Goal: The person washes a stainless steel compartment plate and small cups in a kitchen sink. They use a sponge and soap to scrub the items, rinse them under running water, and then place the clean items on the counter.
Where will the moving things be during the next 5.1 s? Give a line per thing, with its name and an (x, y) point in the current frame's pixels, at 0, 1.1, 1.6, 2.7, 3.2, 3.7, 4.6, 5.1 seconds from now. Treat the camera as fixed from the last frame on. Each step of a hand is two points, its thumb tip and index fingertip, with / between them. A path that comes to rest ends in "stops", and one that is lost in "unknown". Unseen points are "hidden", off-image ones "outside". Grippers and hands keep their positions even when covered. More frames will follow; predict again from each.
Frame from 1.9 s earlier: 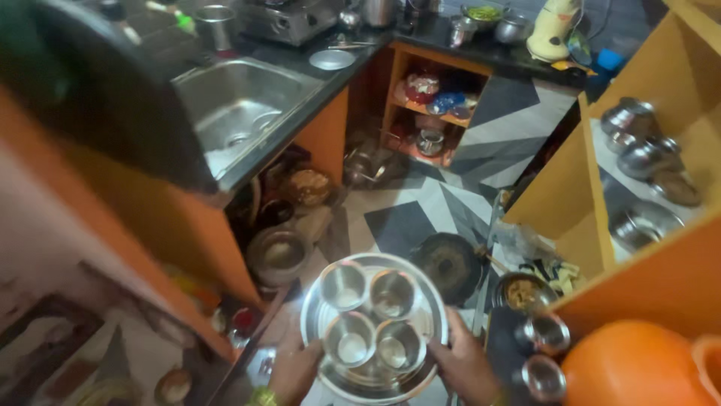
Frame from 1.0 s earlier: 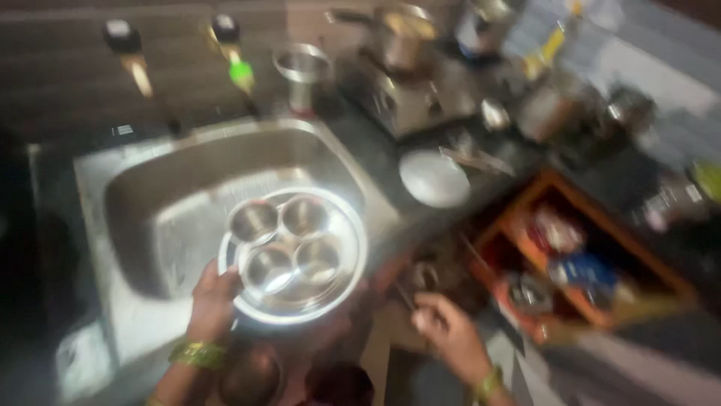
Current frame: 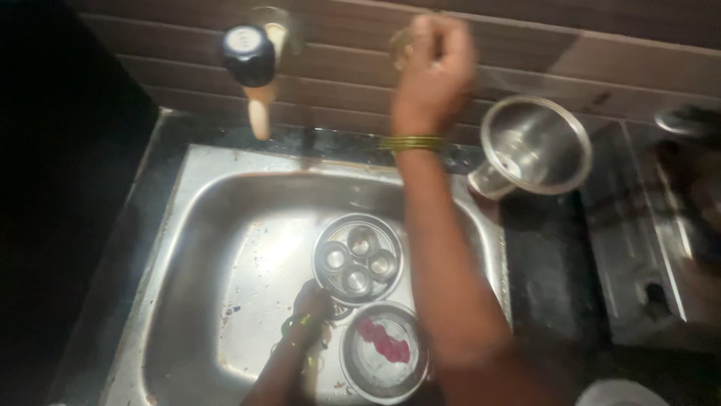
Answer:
small steel cup: (333, 257) hidden hidden (324, 241) stops
teal soap bar: outside outside hidden outside (207, 375) (399, 402) (445, 355) (444, 388)
green Vim soap wrapper: outside outside hidden outside (207, 375) (399, 402) (445, 355) (444, 388)
black knob of green-nozzle tap: (437, 43) (448, 72) (422, 65) (418, 47) stops
left hand: (322, 292)/(321, 288) (350, 212)/(348, 189) (463, 87)/(453, 50) (99, 378)/(76, 362) (190, 404)/(211, 391) (376, 403)/(381, 378) (435, 375)/(426, 355) outside/(449, 368)
right hand: (412, 21)/(418, 28) (399, 182)/(395, 185) (389, 185)/(371, 184) (348, 305)/(349, 274) outside/(228, 365) outside/(403, 375) (485, 388)/(457, 371) (476, 390)/(473, 389)

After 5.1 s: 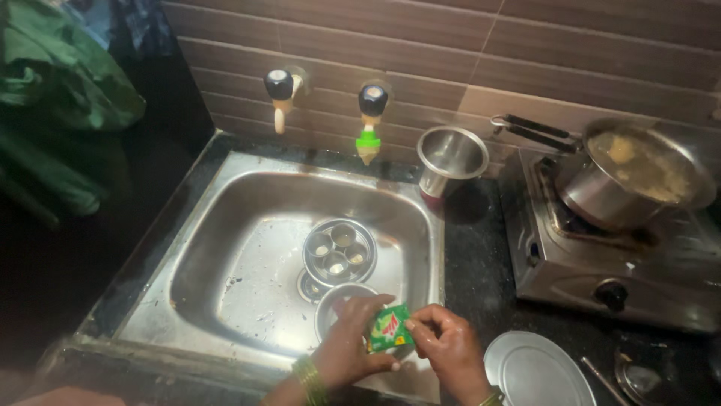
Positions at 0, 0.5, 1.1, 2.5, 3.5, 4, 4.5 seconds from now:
teal soap bar: (389, 328) (382, 328) (374, 341) (362, 346) (358, 348) stops
green Vim soap wrapper: (389, 328) (382, 328) (374, 341) (362, 346) (358, 348) stops
left hand: (396, 366)/(386, 300) (398, 351)/(393, 313) (371, 361)/(385, 317) (353, 357)/(361, 321) (352, 355)/(360, 322) (344, 346)/(361, 321) (349, 350)/(360, 323)
right hand: (410, 327)/(410, 330) (391, 343)/(392, 317) (380, 358)/(385, 345) (370, 350)/(373, 342) (365, 350)/(367, 340) (366, 354)/(369, 340) (367, 353)/(371, 348)

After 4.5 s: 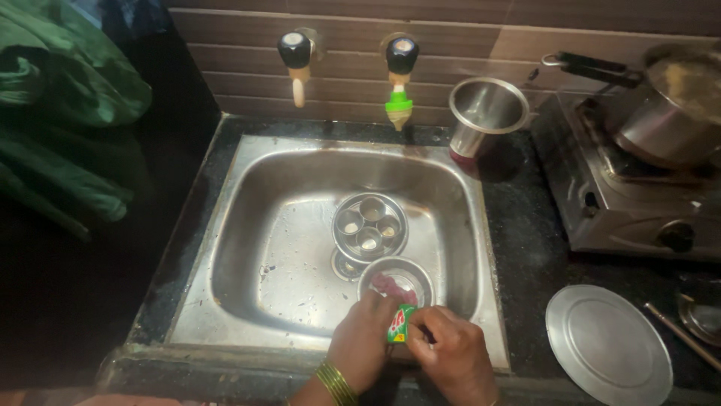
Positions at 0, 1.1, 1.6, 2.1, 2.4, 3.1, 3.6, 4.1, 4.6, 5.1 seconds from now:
teal soap bar: (400, 324) (383, 323) (383, 330) (333, 276) (386, 286) (422, 284) (436, 315) (423, 303) (414, 311) (369, 300)
green Vim soap wrapper: (400, 324) (384, 323) (383, 330) (339, 300) (383, 305) (418, 297) (425, 328) (411, 314) (407, 306) (362, 292)
left hand: (394, 326)/(403, 299) (379, 329)/(385, 301) (391, 352)/(384, 315) (304, 261)/(346, 260) (374, 271)/(402, 280) (435, 297)/(421, 276) (417, 300)/(430, 297) (403, 285)/(405, 288) (399, 301)/(391, 300) (344, 294)/(336, 297)
right hand: (415, 327)/(418, 323) (399, 334)/(402, 321) (399, 328)/(407, 334) (406, 341)/(415, 355) (436, 321)/(443, 304) (438, 292)/(436, 283) (450, 300)/(449, 302) (440, 318)/(444, 300) (413, 322)/(417, 306) (369, 311)/(370, 298)

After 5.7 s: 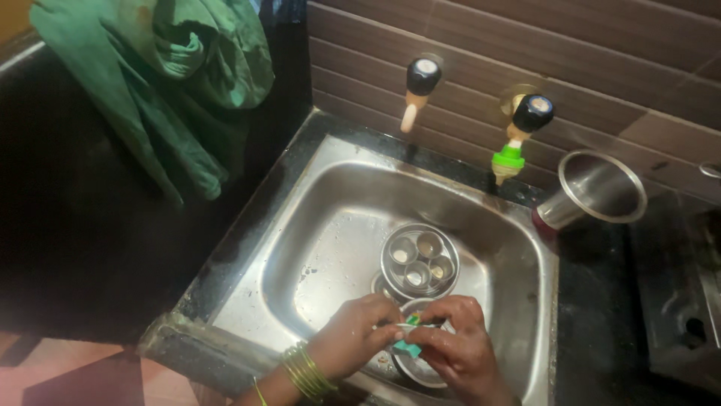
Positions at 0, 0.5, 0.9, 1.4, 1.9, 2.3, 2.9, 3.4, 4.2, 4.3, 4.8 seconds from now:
small steel cup: (428, 245) (428, 245) (428, 245) (428, 245) (428, 245) (428, 245) (428, 245) (428, 245) (441, 233) (444, 235) (437, 247)
teal soap bar: (408, 345) (416, 360) (499, 249) (477, 211) (475, 208) (473, 216) (471, 227) (579, 292) stops
green Vim soap wrapper: (411, 323) (387, 309) (370, 300) (351, 289) stops
black knob of green-nozzle tap: (534, 112) (534, 112) (534, 112) (553, 96) (549, 109) (549, 109) (561, 97) (555, 102) stops
left hand: (403, 334)/(399, 328) (347, 277)/(348, 261) (286, 267)/(276, 262) (579, 124)/(574, 99) (469, 183)/(482, 195) (510, 180)/(521, 185) (612, 118)/(584, 81) (411, 226)/(404, 206) (398, 241)/(401, 244) (397, 241)/(399, 242) (425, 289)/(437, 273)
right hand: (412, 348)/(409, 334) (432, 352)/(432, 354) (505, 248)/(511, 222) (492, 189)/(475, 195) (476, 198)/(469, 200) (491, 190)/(482, 195) (479, 202)/(470, 211) (530, 255)/(528, 248) (432, 261)/(432, 239) (438, 260)/(434, 242) (433, 257)/(430, 260)

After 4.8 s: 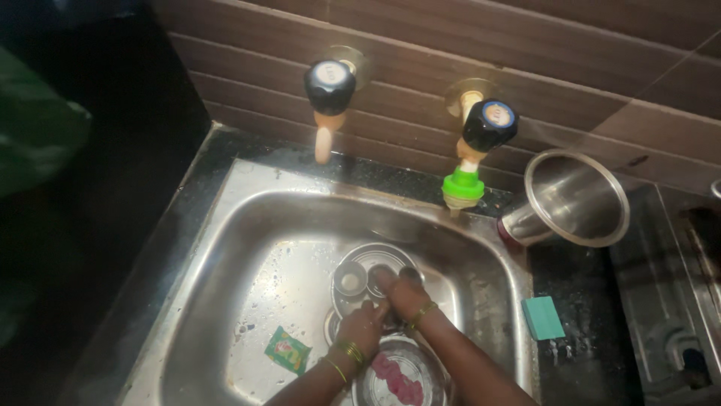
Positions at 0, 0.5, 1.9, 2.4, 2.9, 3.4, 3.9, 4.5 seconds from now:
small steel cup: (381, 280) (370, 280) (396, 259) (399, 273) stops
small steel cup: hidden hidden (374, 279) (395, 314) (395, 314) (395, 314) hidden hidden
teal soap bar: (543, 318) (543, 318) (543, 318) (543, 318) (543, 318) (441, 378) (450, 348) (441, 364)
pink scrubber: (397, 379) (397, 379) (397, 379) (391, 379) (539, 327) hidden hidden hidden
left hand: (373, 328)/(385, 306) (334, 304)/(338, 290) (346, 304)/(334, 284) (380, 303)/(379, 284) (392, 320)/(387, 292) (472, 386)/(459, 337) (464, 340)/(470, 303) (440, 355)/(452, 313)
right hand: (382, 284)/(381, 284) (370, 295)/(357, 281) (393, 281)/(396, 278) (395, 376)/(388, 363) (493, 316)/(494, 308) (453, 327)/(467, 308) (454, 347)/(473, 311) (440, 315)/(436, 286)

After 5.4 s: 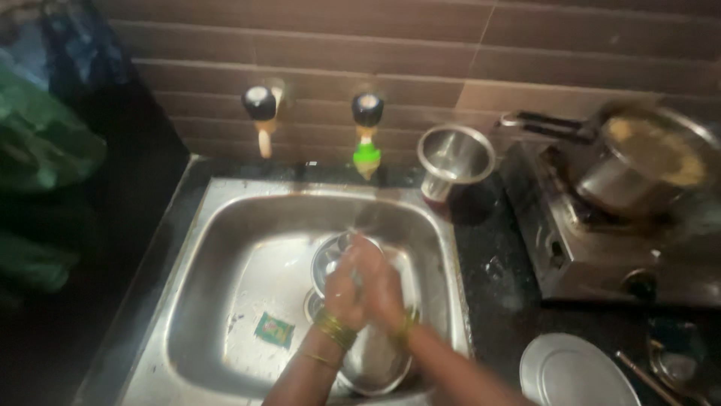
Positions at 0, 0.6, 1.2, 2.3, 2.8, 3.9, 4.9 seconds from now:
teal soap bar: (357, 277) hidden hidden hidden (358, 257) hidden (258, 198)
left hand: (372, 280)/(367, 253) (374, 286)/(369, 269) (376, 273)/(364, 236) (370, 267)/(371, 249) (371, 277)/(366, 244) (362, 266)/(354, 234) (257, 198)/(239, 197)
right hand: (357, 256)/(355, 240) (359, 254)/(359, 238) (357, 246)/(355, 227) (364, 250)/(361, 238) (366, 242)/(364, 226) (348, 254)/(343, 236) (365, 227)/(348, 231)

